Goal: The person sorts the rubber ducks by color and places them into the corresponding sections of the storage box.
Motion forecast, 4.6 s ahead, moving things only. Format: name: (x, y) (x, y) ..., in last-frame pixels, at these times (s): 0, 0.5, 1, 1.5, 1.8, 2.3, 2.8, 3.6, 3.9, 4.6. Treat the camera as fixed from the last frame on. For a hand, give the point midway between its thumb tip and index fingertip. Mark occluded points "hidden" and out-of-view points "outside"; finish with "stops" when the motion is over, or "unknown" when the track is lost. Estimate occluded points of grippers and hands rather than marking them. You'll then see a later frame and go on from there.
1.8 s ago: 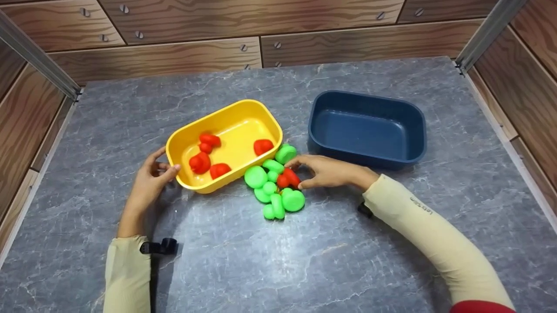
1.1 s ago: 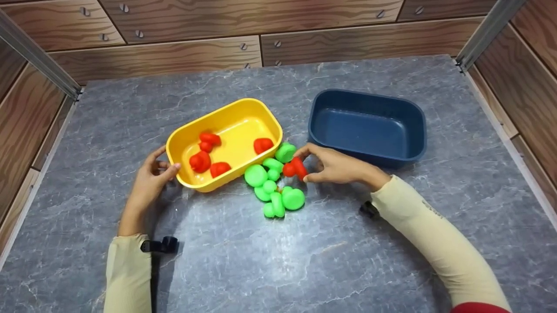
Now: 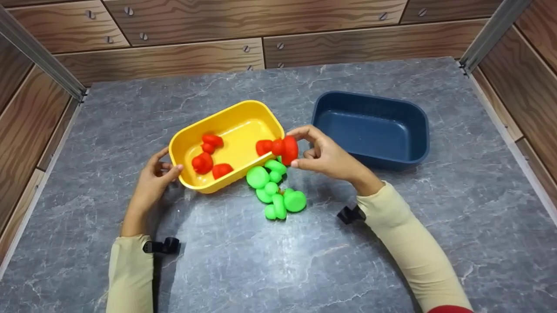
red rubber duck: (286, 150) (274, 128) (258, 118) (251, 120) (248, 124) (237, 160) stops
left hand: (189, 161) (188, 161) (189, 161) (188, 161) (189, 161) (188, 161) (186, 159) (198, 156) (219, 165) (244, 181)
right hand: (297, 154) (286, 135) (272, 125) (264, 127) (261, 130) (262, 124) (284, 120) (379, 89) (406, 90) (432, 98)

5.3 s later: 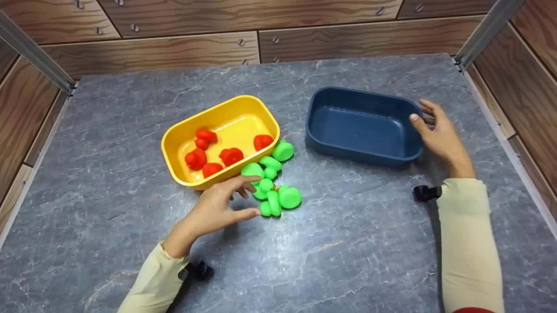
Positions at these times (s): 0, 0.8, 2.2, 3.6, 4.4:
green rubber duck: (272, 204) (272, 204) (274, 209) (284, 183) (329, 147)
left hand: (270, 198) (284, 210) (283, 210) (286, 184) (328, 150)

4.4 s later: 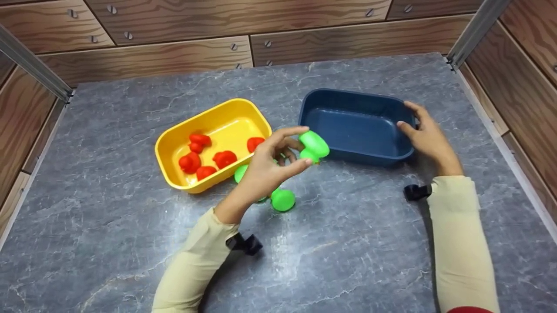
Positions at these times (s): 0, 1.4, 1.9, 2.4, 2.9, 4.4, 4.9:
green rubber duck: (313, 147) (320, 123) stops
green rubber duck: (283, 200) (283, 200) (283, 200) (283, 200) (283, 200) (287, 195) (316, 179)
left hand: (317, 150) (320, 119) (314, 154) (301, 186) (298, 199) (296, 198) (322, 183)

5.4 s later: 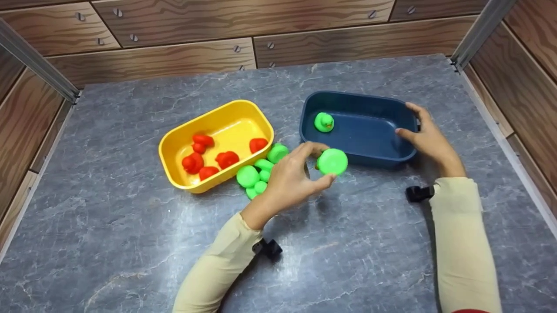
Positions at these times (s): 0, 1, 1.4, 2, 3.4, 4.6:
green rubber duck: (332, 162) (339, 117) (337, 114) (338, 144) stops
left hand: (338, 168) (344, 124) (342, 121) (343, 123) (294, 164) (263, 192)

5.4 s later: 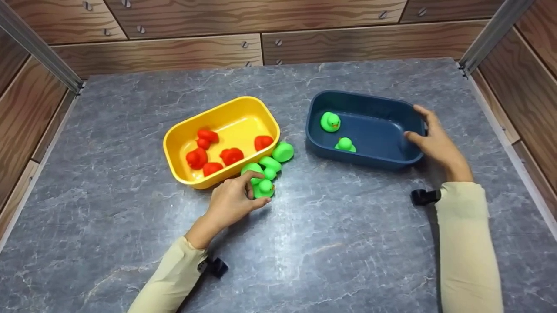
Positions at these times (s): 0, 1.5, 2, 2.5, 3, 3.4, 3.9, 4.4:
green rubber duck: (264, 189) (285, 196) (286, 196) (298, 188) (314, 173) (325, 161) (338, 141) (341, 129)
left hand: (277, 193) (291, 198) (295, 199) (305, 191) (321, 178) (331, 165) (344, 146) (348, 135)

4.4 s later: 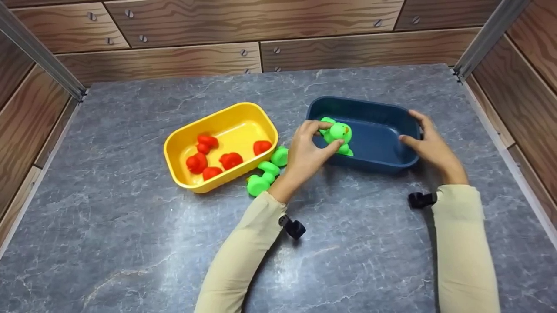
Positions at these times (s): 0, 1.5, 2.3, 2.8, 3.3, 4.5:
green rubber duck: (338, 133) (329, 139) (334, 145) stops
left hand: (344, 140) (338, 125) (316, 130) (308, 148) (296, 167) (279, 190)

